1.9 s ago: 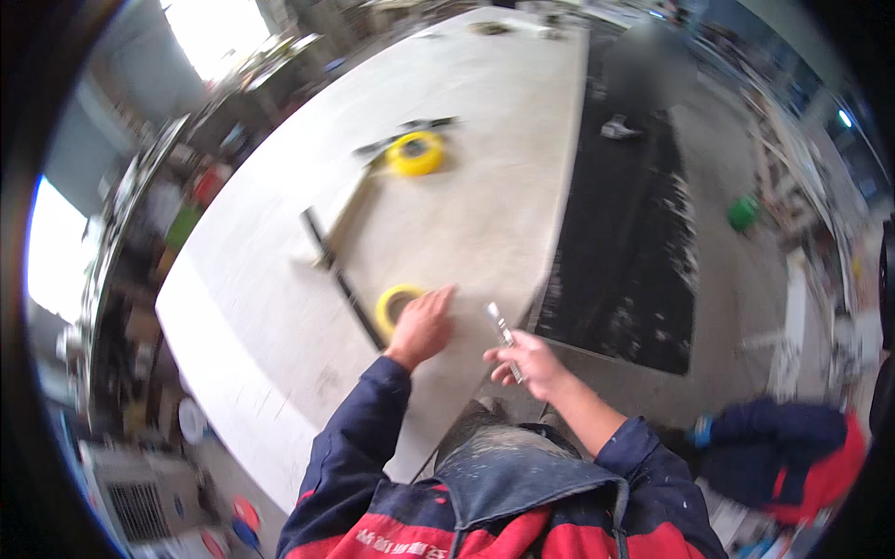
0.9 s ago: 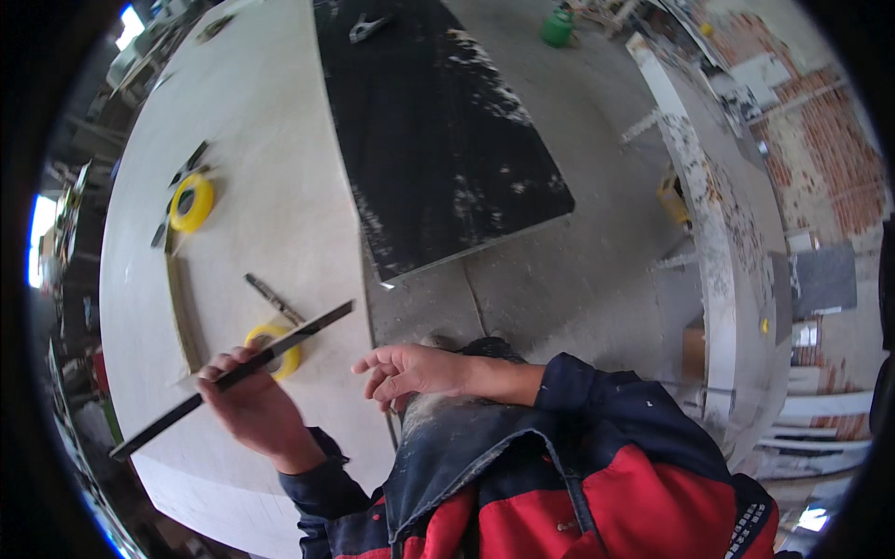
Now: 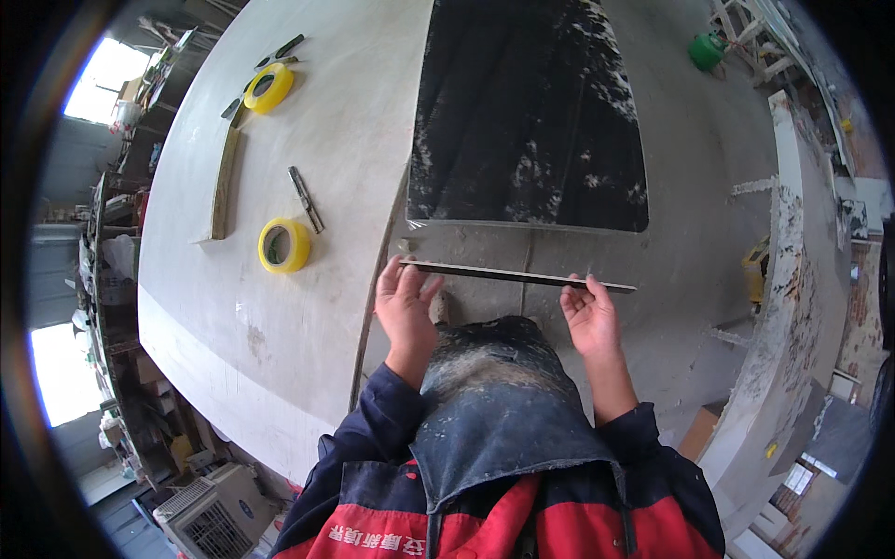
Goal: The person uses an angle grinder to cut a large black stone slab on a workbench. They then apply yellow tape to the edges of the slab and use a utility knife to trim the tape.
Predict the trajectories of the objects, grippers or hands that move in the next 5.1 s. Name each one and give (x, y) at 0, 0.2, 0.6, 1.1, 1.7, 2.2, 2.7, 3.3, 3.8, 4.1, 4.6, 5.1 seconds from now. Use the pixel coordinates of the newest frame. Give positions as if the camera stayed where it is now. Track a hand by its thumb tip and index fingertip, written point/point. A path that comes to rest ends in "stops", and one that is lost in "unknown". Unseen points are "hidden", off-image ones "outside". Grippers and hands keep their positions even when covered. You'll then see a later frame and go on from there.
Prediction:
long thin black stone strip: (515, 275) (513, 261) (511, 236) (532, 232) (526, 234) (527, 229) (526, 230) (527, 230) (517, 227) (508, 227) (504, 226) (523, 228)
left hand: (411, 268)/(402, 255) (420, 256)/(414, 244) (386, 235)/(406, 231) (391, 226)/(402, 226) (394, 225)/(401, 226) (401, 229)/(395, 220) (398, 229)/(392, 219) (396, 230)/(391, 221) (411, 231)/(402, 223) (419, 227)/(408, 225) (421, 228)/(409, 225) (397, 234)/(387, 227)
right hand: (593, 279)/(583, 280) (594, 266)/(587, 267) (578, 246)/(575, 245) (575, 241)/(575, 230) (573, 246)/(574, 228) (591, 239)/(587, 234) (584, 226)/(581, 232) (583, 226)/(583, 234) (594, 228)/(588, 232) (605, 229)/(586, 231) (609, 230)/(590, 234) (590, 226)/(583, 236)

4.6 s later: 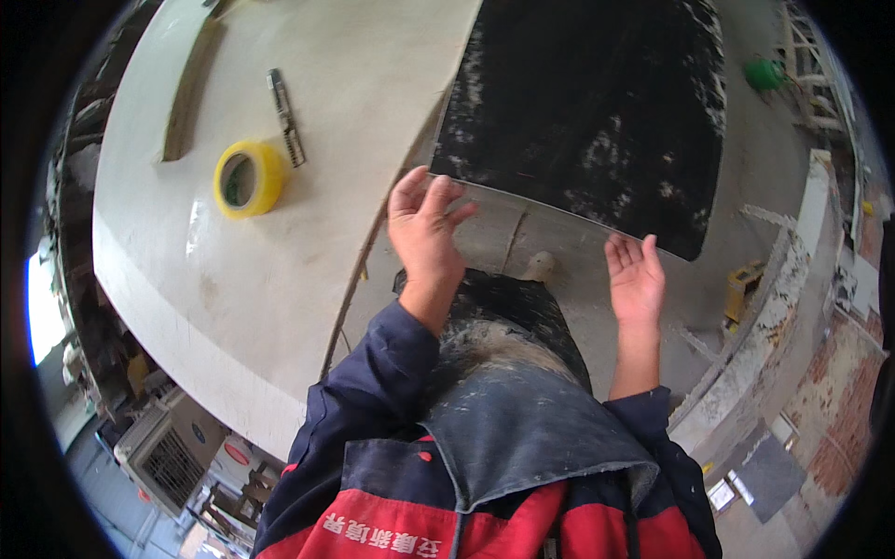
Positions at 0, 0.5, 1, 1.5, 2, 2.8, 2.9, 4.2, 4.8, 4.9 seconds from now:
long thin black stone strip: (552, 208) (558, 210) (531, 197) (531, 185) (527, 187) (556, 215) stops
left hand: (439, 179)/(420, 168) (403, 178)/(390, 165) (372, 160)/(372, 151) (356, 149)/(359, 147) (361, 157)/(367, 157) (425, 182)/(427, 184) (428, 182)/(432, 185) (479, 185)/(479, 192) (491, 218)/(488, 222) (534, 225)/(529, 199)
right hand: (654, 239)/(632, 234) (639, 231)/(627, 238) (619, 217)/(605, 216) (616, 211)/(600, 212) (616, 217)/(601, 210) (648, 239)/(632, 239) (650, 239)/(634, 240) (660, 242)/(636, 238) (649, 237)/(636, 237) (646, 235)/(632, 236)

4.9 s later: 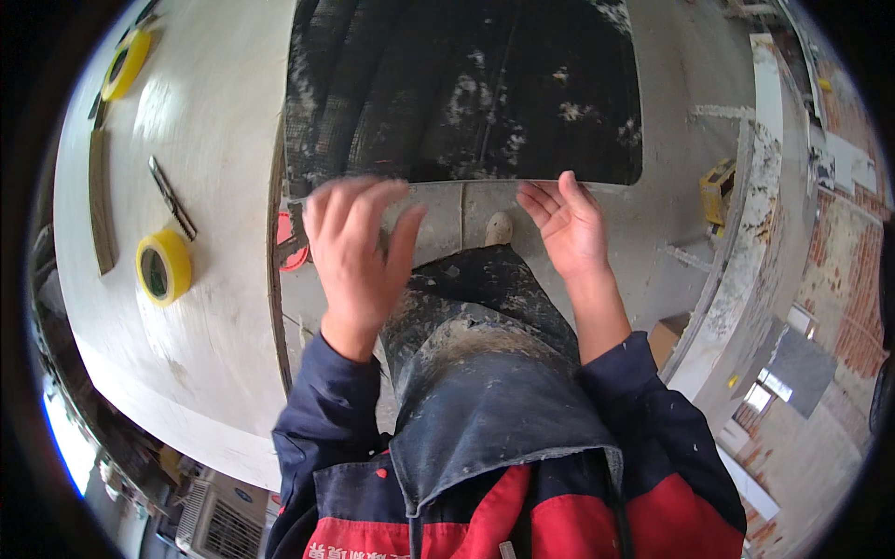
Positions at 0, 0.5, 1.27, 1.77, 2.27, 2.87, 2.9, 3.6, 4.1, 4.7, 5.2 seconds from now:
long thin black stone strip: (454, 182) (482, 184) (508, 192) (505, 185) (474, 183) (453, 181) (453, 181) (446, 178) stops
left hand: (418, 211)/(398, 187) (492, 184)/(489, 150) (569, 178)/(575, 148) (527, 178)/(534, 143) (386, 208)/(363, 165) (307, 211)/(301, 195) (304, 210)/(299, 194) (302, 199)/(307, 197) (302, 202)/(306, 203) (336, 198)/(340, 194) (341, 197)/(345, 198)
right hand: (570, 174)/(555, 180) (549, 171)/(533, 178) (541, 199)/(525, 173) (531, 209)/(523, 166) (553, 209)/(541, 176) (550, 187)/(530, 166) (548, 187)/(528, 165) (552, 160)/(528, 163) stops

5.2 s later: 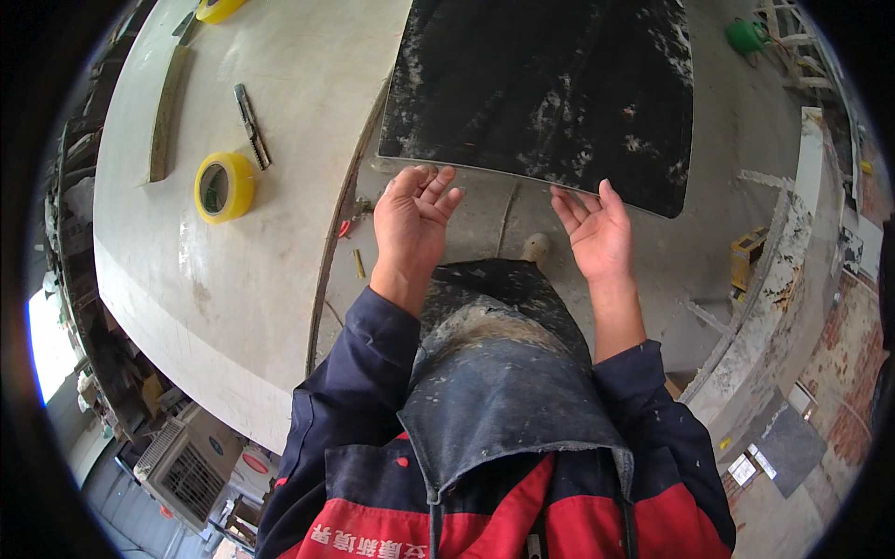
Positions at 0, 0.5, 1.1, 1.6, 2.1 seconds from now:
left hand: (419, 168)/(422, 170) (442, 170)/(440, 170) (463, 172)/(464, 174) (474, 174)/(462, 173) (501, 169)/(499, 169)

